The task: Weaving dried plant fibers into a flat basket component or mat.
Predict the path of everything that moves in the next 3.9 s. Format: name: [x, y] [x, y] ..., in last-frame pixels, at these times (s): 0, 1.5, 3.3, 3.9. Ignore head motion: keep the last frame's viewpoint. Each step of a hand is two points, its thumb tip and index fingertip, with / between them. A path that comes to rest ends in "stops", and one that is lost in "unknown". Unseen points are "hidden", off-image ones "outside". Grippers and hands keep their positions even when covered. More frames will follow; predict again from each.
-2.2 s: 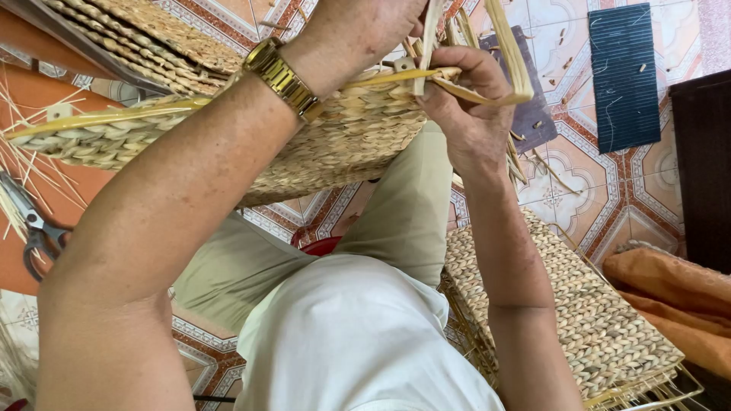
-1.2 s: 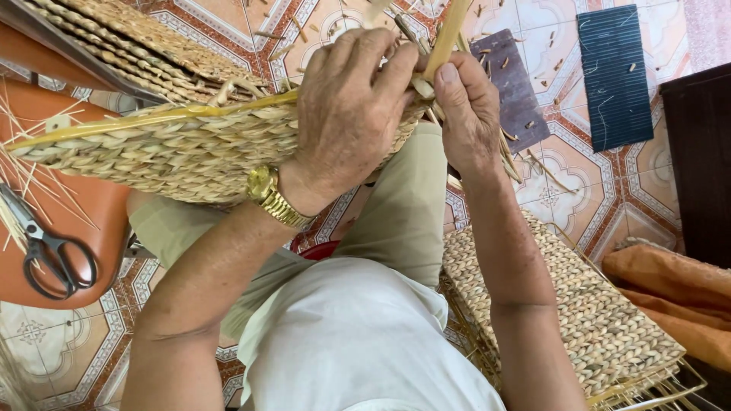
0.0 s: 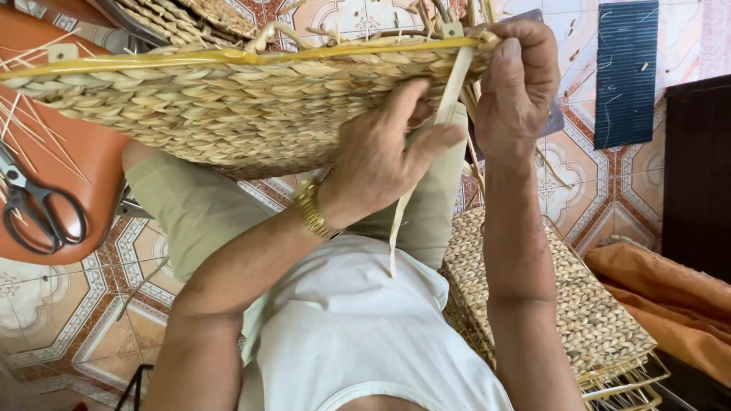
woven fiber panel with yellow frame: [263, 108] [263, 117] [310, 93] [310, 89]
pale flat fiber strip: [440, 120] [438, 104] hidden [475, 5]
thin brown fiber strand: hidden [360, 57] [372, 30] [371, 26]
left hand: [453, 139]/[426, 92] [422, 118]/[411, 118] unknown
right hand: [512, 49]/[506, 34] [496, 71]/[490, 66] [450, 56]/[463, 43] [452, 50]/[482, 22]

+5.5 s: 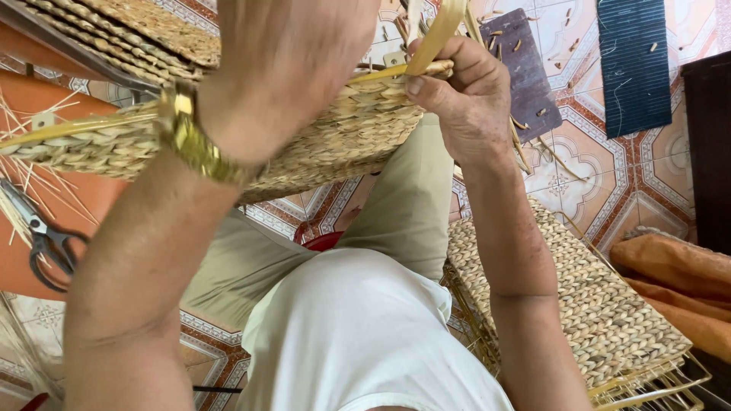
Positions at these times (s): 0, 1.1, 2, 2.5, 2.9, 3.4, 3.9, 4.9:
woven fiber panel with yellow frame: [286, 154] [237, 143] [234, 152] [227, 155] [235, 161] [228, 155] [234, 160] [276, 158]
pale flat fiber strip: [440, 32] [424, 34] [384, 197] [379, 203] [365, 178] [355, 163] [381, 168] hidden
left hand: outside [413, 92]/[407, 99] [403, 119]/[410, 127] [404, 130]/[399, 137] [377, 164]/[373, 167] [356, 162]/[354, 166] [376, 183]/[371, 182] [411, 77]/[394, 58]
right hand: [414, 84]/[419, 58] [430, 72]/[420, 55] [437, 69]/[426, 73] [424, 56]/[420, 61] [460, 69]/[444, 69] [440, 92]/[435, 86] [428, 95]/[429, 91] [415, 109]/[431, 104]

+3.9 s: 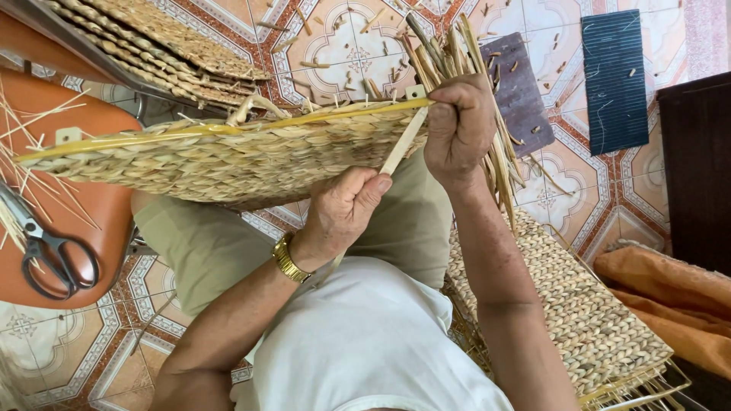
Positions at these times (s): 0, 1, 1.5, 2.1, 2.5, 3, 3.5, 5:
woven fiber panel with yellow frame: [246, 155] [288, 155] [280, 150] [291, 163] [279, 160] [288, 147] [308, 146] [306, 142]
pale flat fiber strip: [388, 169] hidden hidden [455, 5] hidden hidden hidden [528, 10]
thin brown fiber strand: hidden hidden [334, 101] [394, 91] [439, 84] [501, 74] [495, 20] [491, 32]
left hand: [383, 183]/[377, 183] [425, 80]/[410, 62] [399, 115]/[395, 108] [439, 120]/[428, 103] [440, 101]/[461, 88] [458, 45]/[454, 49] [479, 66]/[460, 76] [454, 71]/[452, 71]
right hand: [438, 100]/[438, 96] [424, 113]/[440, 108] [431, 124]/[449, 117] [467, 101]/[441, 74] [475, 94]/[478, 67] [557, 39]/[565, 16] [569, 101]/[605, 67] [455, 98]/[452, 88]

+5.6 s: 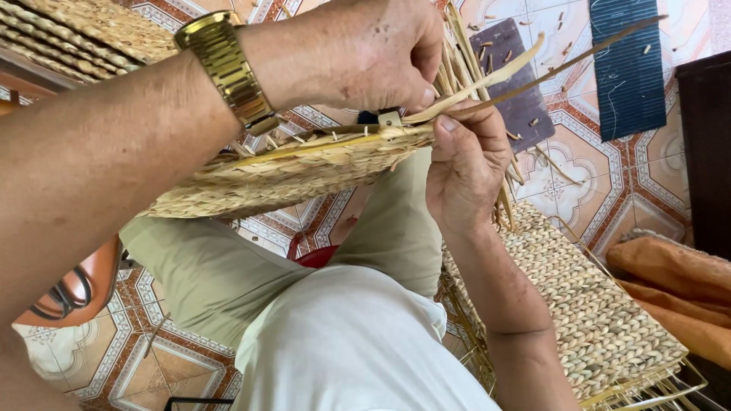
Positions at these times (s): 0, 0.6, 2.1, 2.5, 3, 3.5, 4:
woven fiber panel with yellow frame: [274, 177] [274, 180] [273, 175] [277, 174] [266, 171] [282, 178] [267, 204]
pale flat fiber strip: [485, 82] [515, 57] [513, 70] [501, 86] [565, 62] [552, 78] [550, 64]
thin brown fiber strand: [554, 71] [560, 89] [505, 56] [513, 58] [516, 53] [545, 54] [539, 69]
left hand: [418, 109]/[415, 86] [402, 107]/[390, 107] [418, 115]/[414, 96] [426, 115]/[408, 67] [435, 120]/[414, 95] [432, 98]/[429, 91] [411, 116]/[402, 110]
right hand: [452, 122]/[454, 111] [447, 126]/[454, 113] [449, 116]/[439, 108] [449, 117]/[441, 109] [445, 114]/[438, 106] [444, 111]/[442, 72] [405, 114]/[405, 96]

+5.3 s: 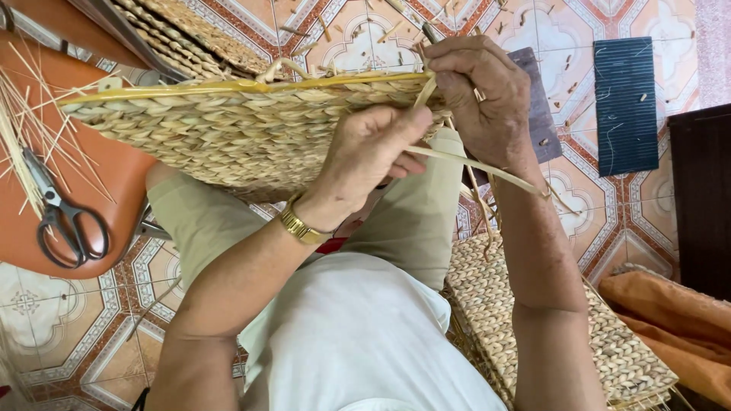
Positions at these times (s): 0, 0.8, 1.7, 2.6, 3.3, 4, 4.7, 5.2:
woven fiber panel with yellow frame: [263, 131] [257, 136] [264, 140] [308, 175] [313, 160] [235, 138] [260, 134] [249, 140]
pale flat fiber strip: [451, 156] [359, 147] [310, 108] [446, 56] [471, 45] [443, 22] [406, 138] [401, 159]
left hand: [397, 115]/[414, 137] [297, 217]/[305, 212] [279, 220]/[278, 208] [423, 30]/[425, 24] outside/[445, 18] [402, 66]/[389, 32] [399, 179]/[398, 184] [409, 140]/[408, 134]
right hand: [439, 68]/[437, 67] [415, 84]/[414, 71] [418, 81]/[425, 78] [411, 88]/[433, 83] [426, 89]/[439, 97] [439, 97]/[440, 81] [439, 79]/[443, 77] [434, 84]/[433, 74]

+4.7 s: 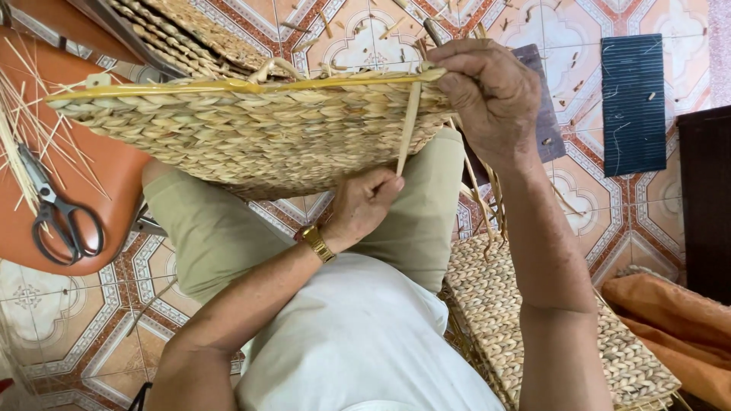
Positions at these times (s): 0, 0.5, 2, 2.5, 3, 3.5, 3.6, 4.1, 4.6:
woven fiber panel with yellow frame: [257, 131] [245, 137] [265, 132] [251, 131] [293, 163] [283, 155] [284, 161] [299, 160] [233, 136]
pale flat fiber strip: [407, 137] [400, 159] [387, 177] [413, 211] [426, 142] [446, 41] [455, 44] [458, 37] [443, 45]
left hand: [399, 179]/[397, 183] [408, 140]/[407, 133] [395, 170]/[389, 176] [414, 233]/[397, 171] unknown
right hand: [438, 78]/[443, 76] [433, 83]/[432, 73] [434, 126]/[451, 115] [421, 100]/[429, 94] [402, 93]/[410, 84] [393, 95]/[408, 84] [408, 93]/[414, 82] [412, 91]/[416, 83] [403, 99]/[411, 82]

